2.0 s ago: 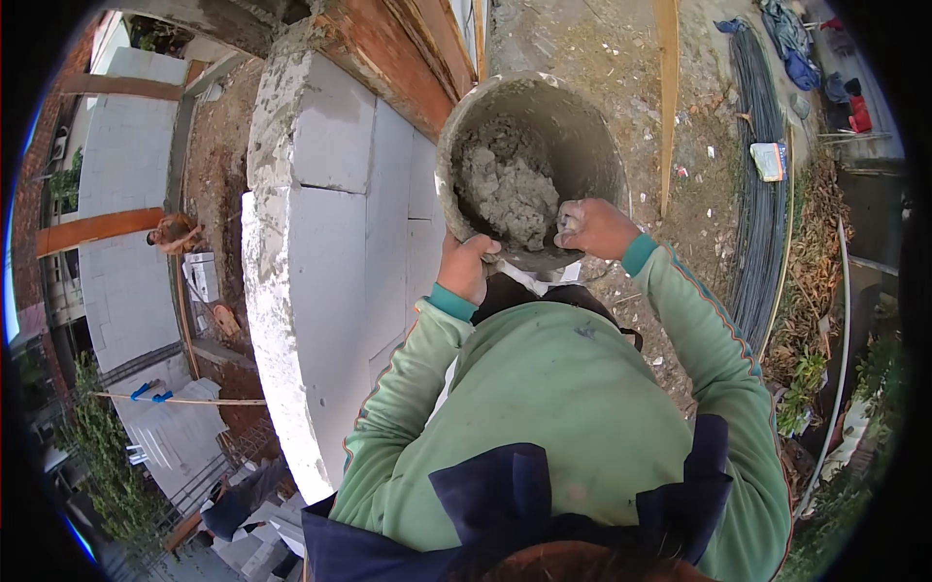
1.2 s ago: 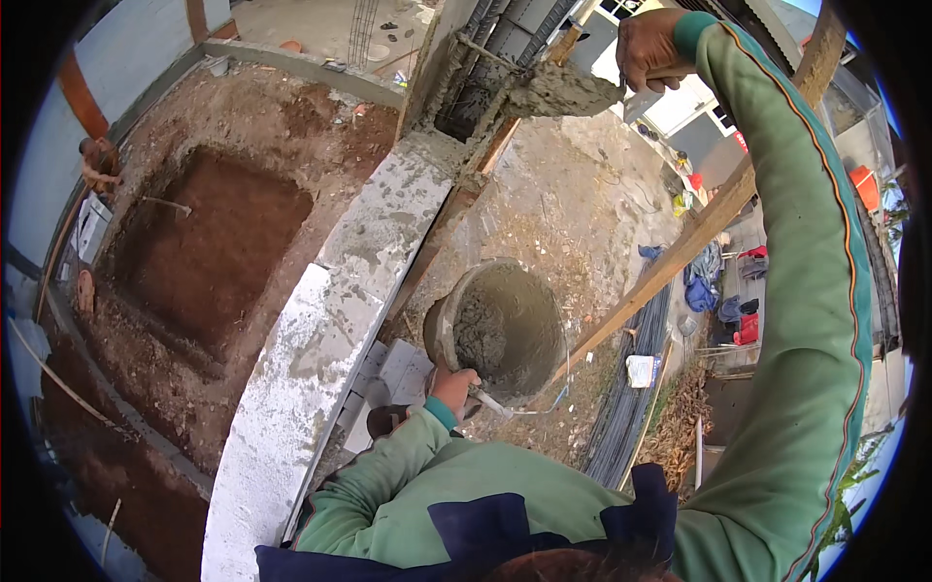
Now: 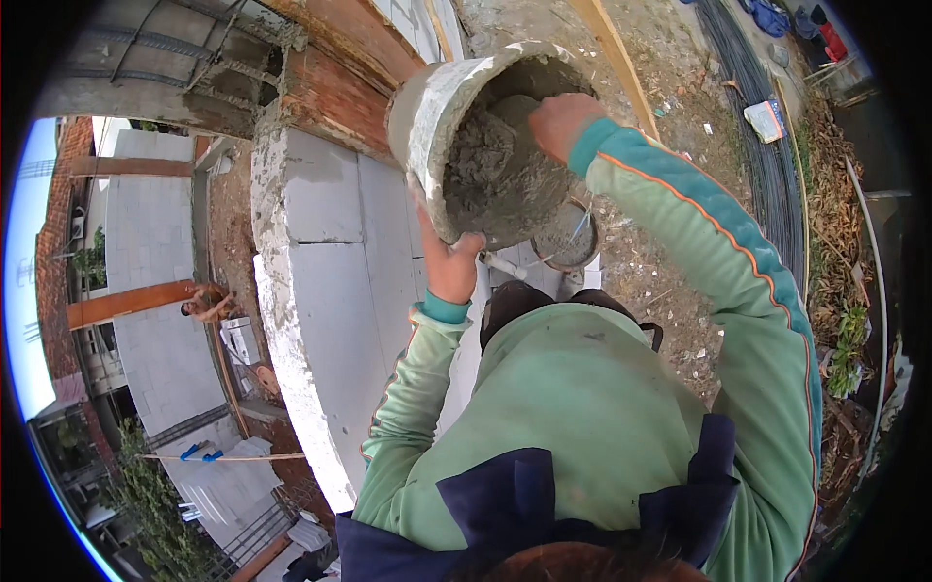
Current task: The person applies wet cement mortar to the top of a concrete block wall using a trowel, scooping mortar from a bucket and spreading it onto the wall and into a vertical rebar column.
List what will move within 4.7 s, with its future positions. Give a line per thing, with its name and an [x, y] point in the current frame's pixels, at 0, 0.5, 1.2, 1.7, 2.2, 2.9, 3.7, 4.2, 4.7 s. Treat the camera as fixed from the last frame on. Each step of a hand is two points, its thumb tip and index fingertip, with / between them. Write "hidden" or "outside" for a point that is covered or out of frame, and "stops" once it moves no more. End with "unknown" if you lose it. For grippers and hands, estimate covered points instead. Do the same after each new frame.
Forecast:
mortar-coated white bucket: [495, 145] [507, 155] [501, 165] [486, 141] [474, 149] [483, 131] [486, 165] [499, 185] [481, 200]
trowel with wooden handle: [513, 122] [511, 185] outside outside [354, 72] outside [334, 8] [352, 4] [405, 77]
left hand: [476, 241]/[424, 178] [486, 236]/[479, 203] [497, 221]/[493, 204] [487, 193]/[488, 191] [479, 190]/[484, 188] [480, 176]/[486, 172] [484, 210]/[488, 201] [495, 227]/[500, 224] [480, 247]/[482, 241]
right hand: [552, 134]/[551, 133] [559, 209]/[569, 206] outside outside/[426, 0] [380, 81]/[385, 93] [425, 18]/[441, 7] [387, 13]/[392, 9] [405, 3]/outside [463, 80]/[468, 56]

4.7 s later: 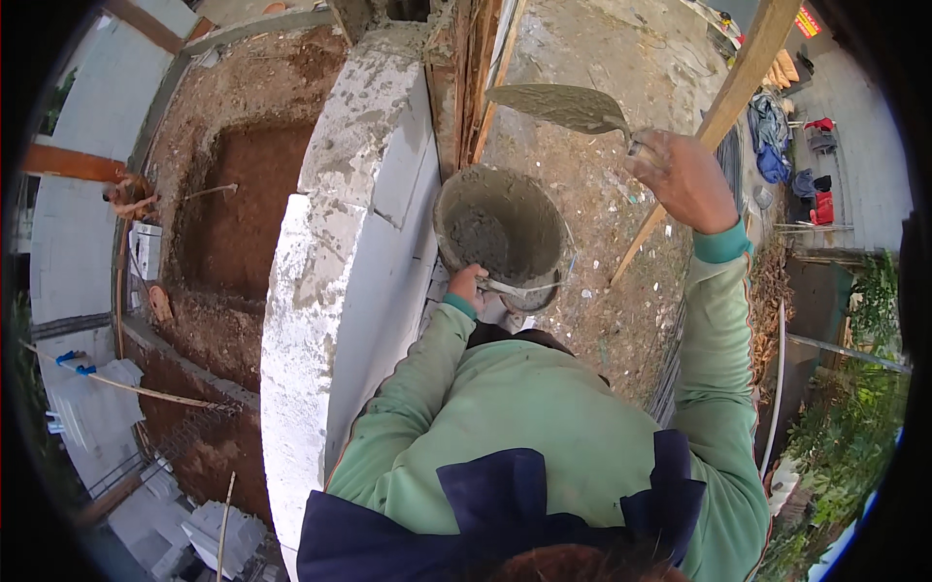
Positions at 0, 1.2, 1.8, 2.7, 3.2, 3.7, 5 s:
mortar-coated white bucket: [501, 228] [596, 193] [618, 209] [528, 215] [542, 181] [564, 166] [598, 179]
trowel with wooden handle: [580, 111] [574, 205] [582, 204] outside outside [580, 172] [596, 159]
left hand: [481, 270]/[483, 265] [539, 239]/[537, 215] [543, 260]/[545, 204] [512, 259]/[494, 236] [528, 226]/[525, 222] [518, 215]/[515, 204] [545, 237]/[539, 207]
right hand: [634, 159]/[641, 139] [617, 241]/[613, 223] [607, 237]/[606, 224] [545, 40]/[534, 34] [526, 37]/[512, 37] [617, 223]/[619, 206] [633, 209]/[633, 185]

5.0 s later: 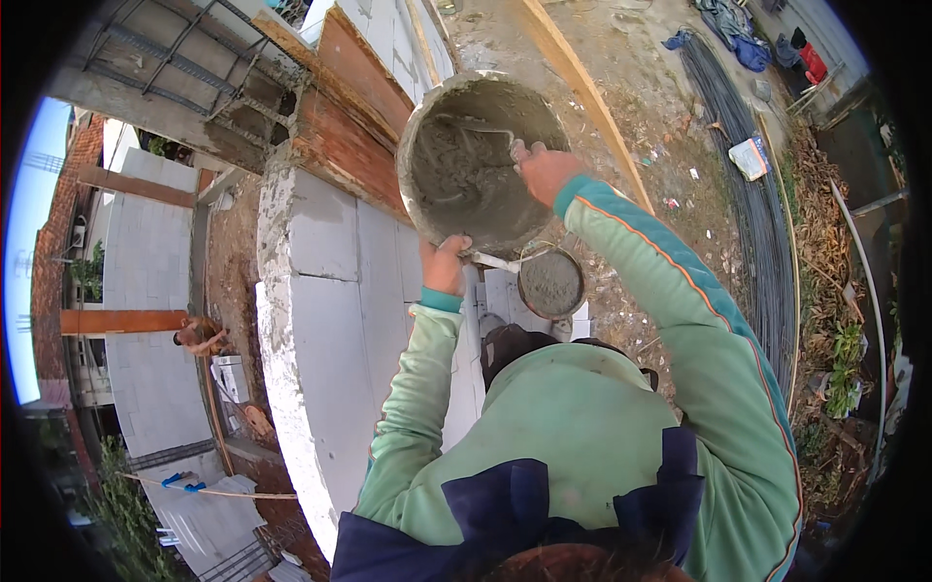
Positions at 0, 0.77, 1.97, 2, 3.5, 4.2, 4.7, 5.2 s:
mortar-coated white bucket: [484, 163] [458, 141] [433, 134] [433, 136] [471, 225] [500, 253] [568, 268] hidden
trowel with wooden handle: [473, 148] [439, 156] [446, 139] [450, 129] [473, 234] [259, 107] [333, 86] [317, 85]
left hand: [463, 239]/[450, 216] [437, 229]/[420, 204] [416, 229]/[402, 203] [419, 228]/[404, 202] [471, 286]/[458, 270] [495, 290]/[478, 288] [520, 275]/[505, 256] [282, 383]/[225, 361]
right hand: [536, 167]/[527, 146] [515, 175]/[512, 152] [521, 159]/[507, 140] [525, 155]/[515, 136] [537, 249]/[529, 249] [264, 141]/[270, 133] [366, 129]/[367, 114] [301, 128]/[304, 126]

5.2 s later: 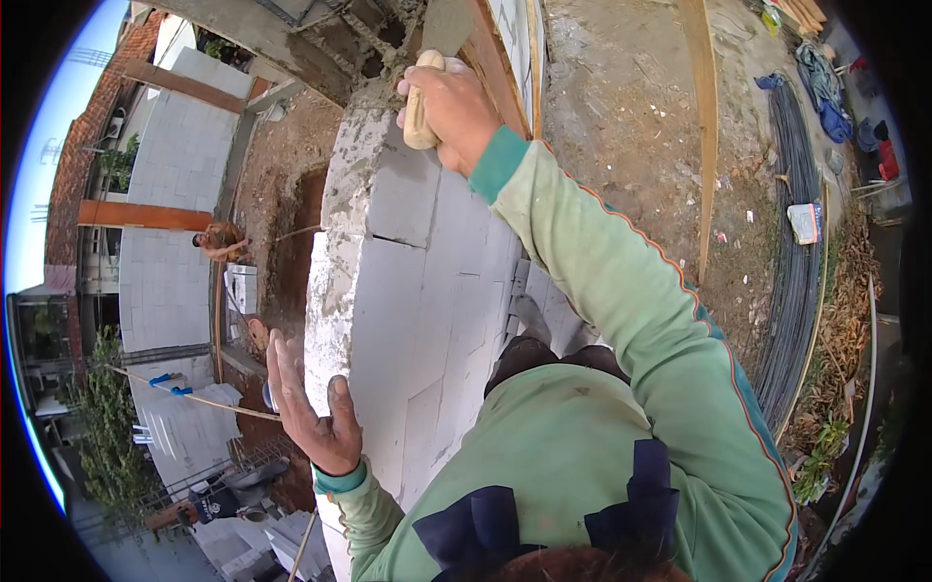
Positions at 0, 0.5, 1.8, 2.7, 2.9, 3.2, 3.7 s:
trowel with wooden handle: [441, 36] [416, 30] [603, 303] [620, 301] [641, 292] [668, 92] outside
left hand: [345, 379]/[276, 343] [350, 384]/[307, 356] [317, 369]/[290, 372] [306, 394]/[284, 371] [310, 393]/[282, 378] [377, 388]/[322, 350] [376, 393]/[322, 356]
right hand: [412, 81]/[414, 79] [357, 64]/[369, 60] [590, 317]/[591, 320] [622, 335]/[632, 323] [664, 334]/[669, 316] [767, 133]/[762, 111] outside

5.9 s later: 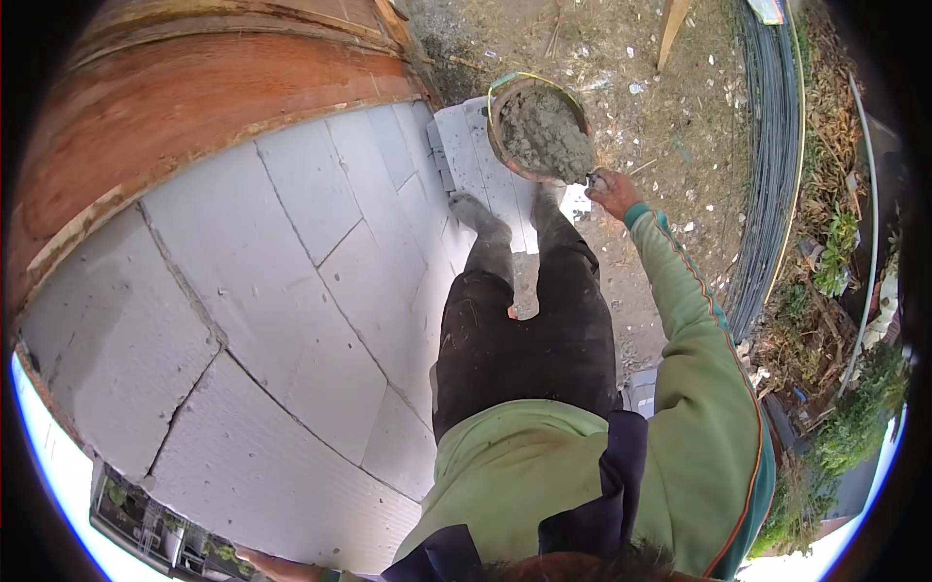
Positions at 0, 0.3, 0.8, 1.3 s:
trowel with wooden handle: [568, 156] [661, 170] hidden hidden
left hand: [237, 556]/[232, 528] [261, 546]/[231, 527] [270, 538]/[227, 528] [272, 542]/[236, 521]
right hand: [587, 195]/[592, 179] [727, 243]/[726, 202] unknown

